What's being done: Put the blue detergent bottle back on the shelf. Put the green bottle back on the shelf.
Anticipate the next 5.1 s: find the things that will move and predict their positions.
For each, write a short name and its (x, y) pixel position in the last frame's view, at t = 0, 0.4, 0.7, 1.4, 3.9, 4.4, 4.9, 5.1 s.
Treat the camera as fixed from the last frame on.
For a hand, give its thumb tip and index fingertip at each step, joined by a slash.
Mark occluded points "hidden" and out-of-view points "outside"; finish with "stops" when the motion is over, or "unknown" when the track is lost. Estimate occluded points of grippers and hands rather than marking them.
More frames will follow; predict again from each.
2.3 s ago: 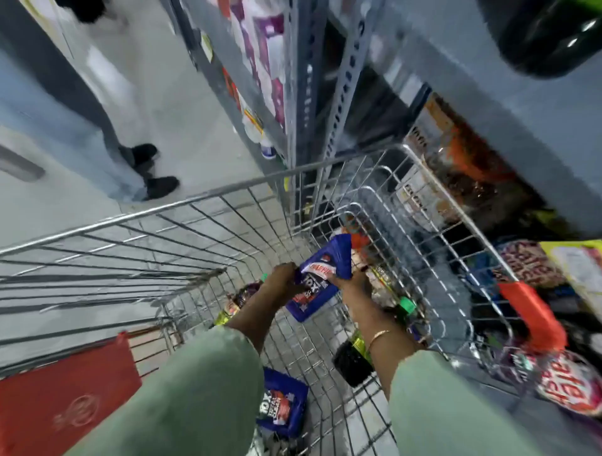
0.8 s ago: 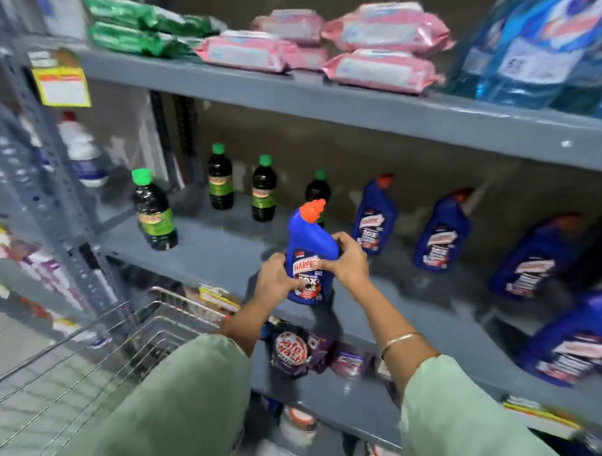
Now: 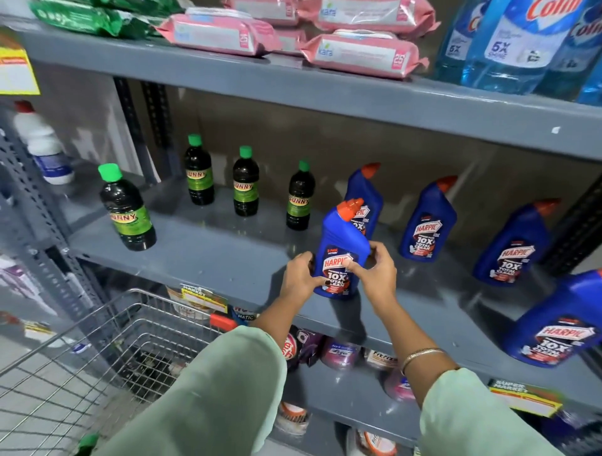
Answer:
dark bottle with green cap and label: (193, 418) (193, 418) (193, 418) (196, 414) hidden (166, 224) stops
blue Harpic bottle with orange cap: outside outside outside outside outside outside (185, 314) (281, 281)
left hand: (325, 285)/(316, 269) (259, 263)/(252, 266) (156, 328)/(152, 338) (198, 443)/(182, 441) outside outside (189, 317)/(171, 309) (277, 286)/(261, 275)
right hand: (345, 263)/(362, 247) (304, 270)/(336, 262) (185, 305)/(197, 292) (191, 392)/(201, 391) outside outside (208, 341)/(213, 314) (288, 311)/(300, 284)

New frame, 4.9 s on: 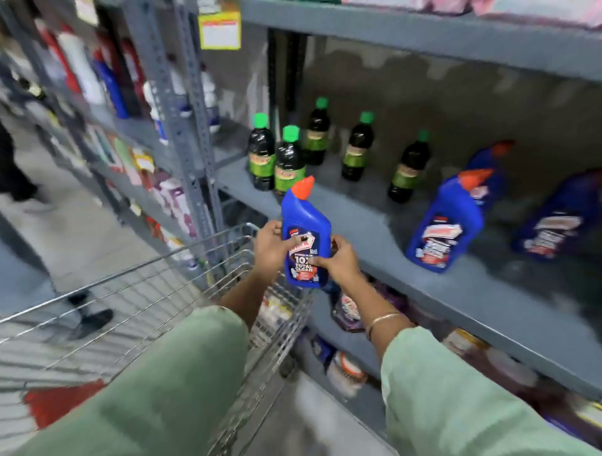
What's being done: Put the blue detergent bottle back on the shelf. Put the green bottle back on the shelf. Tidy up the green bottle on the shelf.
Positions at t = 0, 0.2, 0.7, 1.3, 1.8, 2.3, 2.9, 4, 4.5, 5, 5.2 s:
blue Harpic bottle with orange cap: (306, 235) (387, 225) (545, 278) (553, 264) (547, 268) stops
dark bottle with green cap and label: (183, 344) (183, 344) (183, 344) (183, 344) (183, 344) (183, 344) (188, 349) (342, 196) (357, 191) (364, 197) (364, 196)
left hand: (301, 244)/(290, 233) (379, 236)/(369, 222) (538, 283)/(519, 266) (549, 275)/(526, 252) (330, 233)/(321, 250) (182, 339)/(166, 346) (189, 372)/(170, 363) (341, 235)/(326, 217) (355, 226)/(340, 209) (354, 236)/(336, 207) (311, 218)/(290, 198)
right hand: (311, 267)/(318, 248) (386, 259)/(400, 240) (525, 309)/(549, 295) (535, 298)/(569, 282) (360, 246)/(385, 234) (200, 321)/(219, 320) (179, 346)/(201, 347) (332, 206)/(349, 188) (350, 203)/(368, 182) (354, 211)/(382, 190) (343, 226)/(371, 211)

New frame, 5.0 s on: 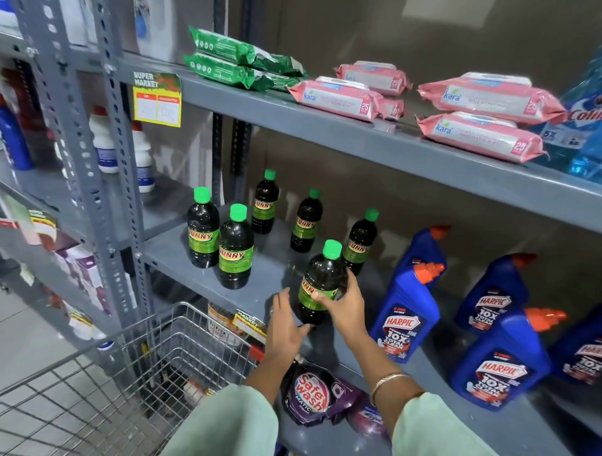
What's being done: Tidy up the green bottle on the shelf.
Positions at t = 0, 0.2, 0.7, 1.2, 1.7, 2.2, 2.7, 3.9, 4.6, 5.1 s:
dark bottle with green cap and label: (235, 248) (235, 248) (244, 247) (259, 249) (266, 256) stops
dark bottle with green cap and label: (321, 285) (320, 282) (319, 282) (320, 282) (320, 284) (322, 286) (322, 287) (325, 290) (330, 292) (330, 292)
left hand: (311, 325)/(289, 291) (262, 305)/(237, 282) (254, 279)/(233, 265) (264, 281)/(246, 267) (265, 288)/(249, 269) (259, 286)/(245, 268) stops
right hand: (311, 299)/(337, 273) (299, 315)/(327, 294) (296, 312)/(319, 302) (295, 313)/(318, 301) (297, 314)/(320, 302) (302, 317)/(324, 302) (302, 320)/(322, 303) (302, 322)/(325, 306) (308, 324)/(328, 309) (308, 324)/(329, 308)

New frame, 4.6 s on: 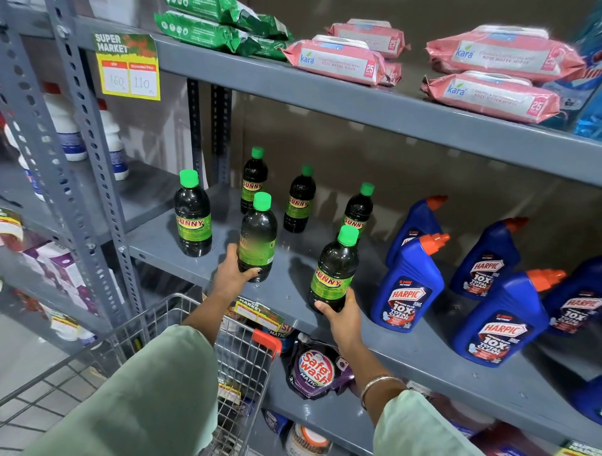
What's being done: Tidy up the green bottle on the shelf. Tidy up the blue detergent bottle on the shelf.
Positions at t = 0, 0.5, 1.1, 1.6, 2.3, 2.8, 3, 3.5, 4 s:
blue Harpic bottle with orange cap: (408, 286) (408, 286) (408, 286) (408, 286) (408, 285) (413, 294) (414, 295) (421, 299) (422, 298)
left hand: (257, 274)/(244, 254) (258, 273)/(246, 254) (262, 274)/(246, 256) (266, 277)/(243, 252) (398, 327)/(377, 303) (391, 332)/(382, 312) (388, 332)/(382, 312) (397, 331)/(387, 314) (431, 372)/(421, 346)
right hand: (313, 304)/(332, 287) (314, 305)/(332, 287) (315, 304)/(333, 287) (313, 308)/(334, 286) (399, 330)/(412, 309) (412, 336)/(418, 320) (412, 337)/(419, 321) (417, 340)/(424, 325) (471, 362)/(483, 357)

